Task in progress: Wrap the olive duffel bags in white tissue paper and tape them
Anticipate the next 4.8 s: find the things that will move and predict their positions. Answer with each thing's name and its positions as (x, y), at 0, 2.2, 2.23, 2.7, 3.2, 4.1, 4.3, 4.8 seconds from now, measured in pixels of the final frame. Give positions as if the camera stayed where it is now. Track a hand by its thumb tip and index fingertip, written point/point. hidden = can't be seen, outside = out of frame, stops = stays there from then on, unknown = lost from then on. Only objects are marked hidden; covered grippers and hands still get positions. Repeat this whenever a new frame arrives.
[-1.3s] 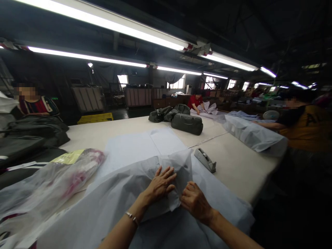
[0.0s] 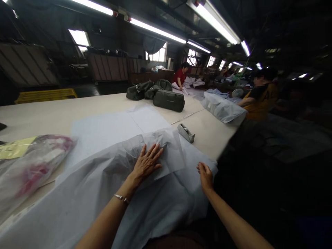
white tissue paper sheet: (135, 173) (124, 194) (126, 195) (123, 189) (127, 184) (150, 166) (150, 163) (147, 161)
left hand: (161, 165)/(164, 150) (163, 166)/(163, 151) (163, 167)/(163, 151) (153, 155)/(156, 146) (159, 153)/(152, 143) (159, 152)/(158, 151) (159, 152)/(158, 150) (163, 149)/(162, 146)
right hand: (200, 164)/(199, 163) (184, 189)/(186, 194) (182, 185)/(183, 190) (158, 148)/(158, 150) unknown

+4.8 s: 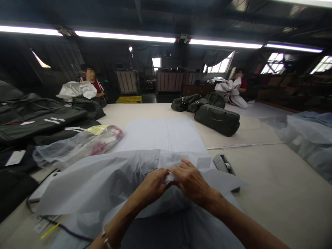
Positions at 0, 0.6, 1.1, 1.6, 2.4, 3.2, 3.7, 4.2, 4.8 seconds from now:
white tissue paper sheet: (148, 187) (146, 188) (146, 191) (147, 192) (145, 194) (142, 197) (141, 192) (145, 186) (145, 181)
left hand: (170, 183)/(172, 176) (159, 180)/(165, 164) (155, 191)/(164, 181) (156, 201)/(164, 193) (149, 213)/(161, 198) (172, 213)/(166, 214) unknown
right hand: (177, 183)/(168, 174) (178, 184)/(175, 187) (180, 199)/(178, 203) (178, 209)/(180, 215) (180, 221)/(184, 232) (182, 221)/(184, 233) (169, 181)/(171, 184) (167, 168)/(169, 171) (168, 162)/(173, 167)

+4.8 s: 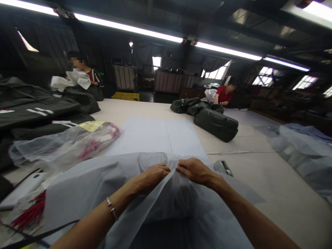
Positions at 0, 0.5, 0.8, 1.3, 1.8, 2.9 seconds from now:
white tissue paper sheet: (150, 190) (150, 190) (153, 190) (154, 190) (156, 191) (162, 191)
left hand: (171, 183)/(175, 188) (167, 186)/(167, 158) (147, 182)/(157, 166) (184, 199)/(187, 186) (178, 188)/(178, 172) (179, 186)/(176, 171)
right hand: (177, 169)/(182, 174) (175, 166)/(179, 168) (175, 166)/(180, 168) (173, 165)/(177, 167) (204, 167)/(197, 162) (224, 200)/(218, 190)

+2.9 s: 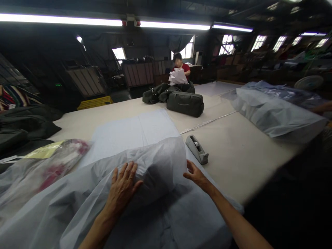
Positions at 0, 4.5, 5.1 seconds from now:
white tissue paper sheet: (122, 190) (132, 186) (121, 194)
piece of clear tape: hidden (209, 160) (135, 165)
right hand: (184, 172)/(183, 164) (208, 161)/(213, 164) (138, 168)/(140, 166)

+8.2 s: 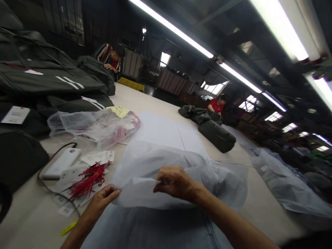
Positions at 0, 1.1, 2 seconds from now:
white tissue paper sheet: (179, 178) (172, 178) (169, 180)
left hand: (121, 191)/(118, 195) (129, 174)/(124, 183) (120, 173)/(115, 167)
right hand: (152, 193)/(159, 186) (168, 165)/(168, 155) (183, 157)/(184, 161)

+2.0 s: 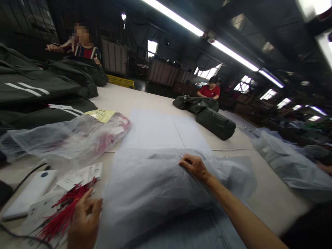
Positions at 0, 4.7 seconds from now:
white tissue paper sheet: (169, 188) (182, 178)
left hand: (101, 199)/(96, 190) (176, 171)/(174, 164)
right hand: (180, 162)/(183, 165) (257, 168)/(255, 170)

